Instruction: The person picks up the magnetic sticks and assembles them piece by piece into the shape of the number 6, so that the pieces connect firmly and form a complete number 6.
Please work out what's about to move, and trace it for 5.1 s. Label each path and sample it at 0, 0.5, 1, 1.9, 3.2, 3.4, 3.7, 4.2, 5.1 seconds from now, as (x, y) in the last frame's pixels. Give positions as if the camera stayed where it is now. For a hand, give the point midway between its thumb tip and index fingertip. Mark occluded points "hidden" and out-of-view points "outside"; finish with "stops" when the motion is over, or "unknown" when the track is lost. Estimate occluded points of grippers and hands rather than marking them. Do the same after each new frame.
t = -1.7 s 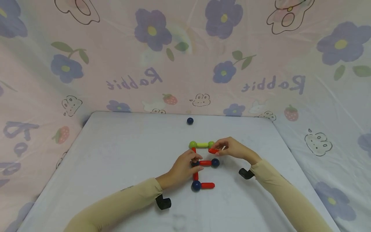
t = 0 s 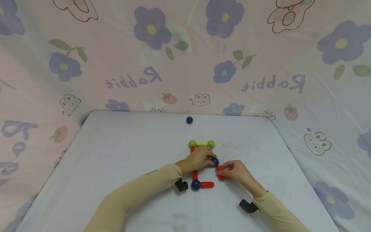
left hand: (218, 162) (217, 162) (218, 163) (218, 162) (208, 189) stops
right hand: (221, 173) (219, 173) (218, 174) (218, 175) (207, 128) (201, 121) (196, 117) (192, 118) (191, 119)

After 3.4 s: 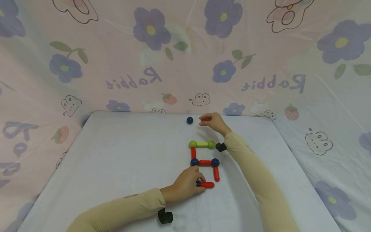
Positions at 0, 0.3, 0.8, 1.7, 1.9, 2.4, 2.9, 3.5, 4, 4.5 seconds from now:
dark blue magnetic ball: (190, 121) (190, 121) (190, 121) (190, 121) (190, 120) (195, 119) (212, 147) (222, 177) (220, 182) (220, 183)
left hand: (208, 188) (207, 188) (207, 187) (208, 187) (207, 187) (207, 187) (208, 187) (208, 187) (208, 186) (216, 178)
right hand: (201, 121) (196, 118) (192, 118) (191, 119) (192, 118) (196, 118) (214, 147) (225, 178) (223, 182) (223, 184)

